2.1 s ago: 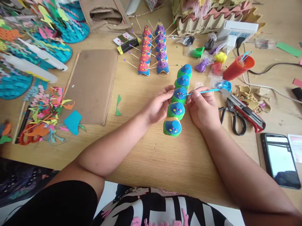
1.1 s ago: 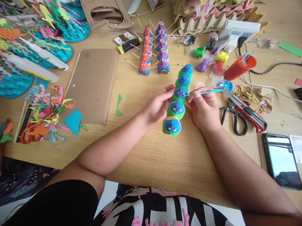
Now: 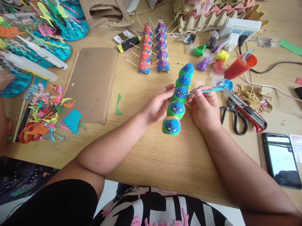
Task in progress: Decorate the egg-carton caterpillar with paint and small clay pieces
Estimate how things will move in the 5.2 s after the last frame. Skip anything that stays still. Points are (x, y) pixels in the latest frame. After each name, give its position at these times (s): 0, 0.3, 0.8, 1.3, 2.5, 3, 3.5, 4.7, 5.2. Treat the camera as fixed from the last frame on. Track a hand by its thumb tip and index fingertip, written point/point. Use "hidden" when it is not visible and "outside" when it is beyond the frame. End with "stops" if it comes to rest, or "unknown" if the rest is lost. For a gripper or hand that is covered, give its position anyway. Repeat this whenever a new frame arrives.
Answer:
green and blue egg-carton caterpillar: (179, 98) (179, 98) (179, 98) (179, 98) (183, 97) (184, 95) stops
thin blue sculpting tool: (206, 91) (206, 91) (205, 91) (206, 91) (216, 88) (216, 88) (212, 88) hidden hidden
left hand: (170, 85)/(177, 81) (170, 85)/(176, 81) (169, 86)/(176, 80) (170, 87)/(176, 80) (180, 86)/(180, 85) (181, 85)/(185, 80) (182, 80)/(185, 77) (183, 83)/(185, 79) (183, 84)/(185, 79)
right hand: (197, 90)/(196, 94) (196, 89)/(196, 94) (196, 90)/(196, 94) (196, 90)/(196, 94) (214, 80)/(210, 88) (219, 77)/(208, 87) (204, 82)/(208, 88) unknown

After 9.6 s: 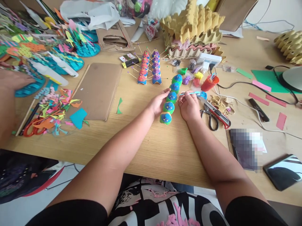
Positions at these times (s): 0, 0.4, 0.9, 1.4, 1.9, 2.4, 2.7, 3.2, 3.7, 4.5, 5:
right hand: (185, 91)/(188, 94) (187, 90)/(188, 94) (185, 91)/(186, 94) (179, 93)/(182, 96) (176, 94)/(179, 97) stops

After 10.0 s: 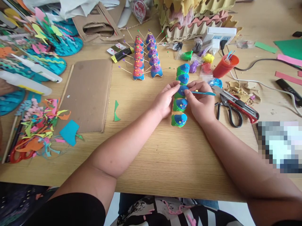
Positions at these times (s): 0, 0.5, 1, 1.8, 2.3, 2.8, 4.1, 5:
thin blue sculpting tool: (201, 93) (201, 92) (200, 92) (202, 92) (201, 92) (206, 90) (204, 91) (207, 89)
right hand: (185, 91)/(188, 92) (186, 91)/(188, 91) (186, 91)/(188, 91) (186, 90)/(189, 92) (186, 90)/(190, 93) (193, 86)/(195, 89) (189, 88)/(191, 92) (193, 84)/(194, 89)

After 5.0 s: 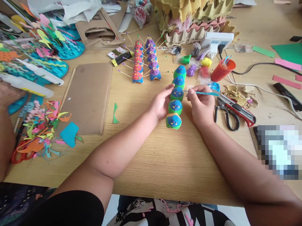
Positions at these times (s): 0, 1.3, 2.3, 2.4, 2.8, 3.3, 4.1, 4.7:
green and blue egg-carton caterpillar: (176, 97) (177, 97) (178, 100) (177, 101) (177, 104) stops
thin blue sculpting tool: (203, 94) (194, 100) (193, 102) (191, 102) (200, 102) (195, 100) (203, 102) (201, 100)
small clear bag of yellow clay: hidden hidden (203, 91) (203, 91) hidden hidden (193, 89) (191, 88)
left hand: (172, 84)/(175, 83) (174, 87)/(175, 86) (172, 85)/(172, 85) (173, 85)/(173, 85) (173, 84)/(173, 84) (175, 86)/(173, 83) (182, 92)/(181, 89) (181, 89)/(180, 92)
right hand: (189, 89)/(190, 93) (177, 97)/(180, 86) (177, 98)/(179, 91) (176, 99)/(177, 94) (191, 89)/(184, 89) (193, 101)/(189, 90) (197, 94)/(195, 86) (189, 94)/(193, 83)

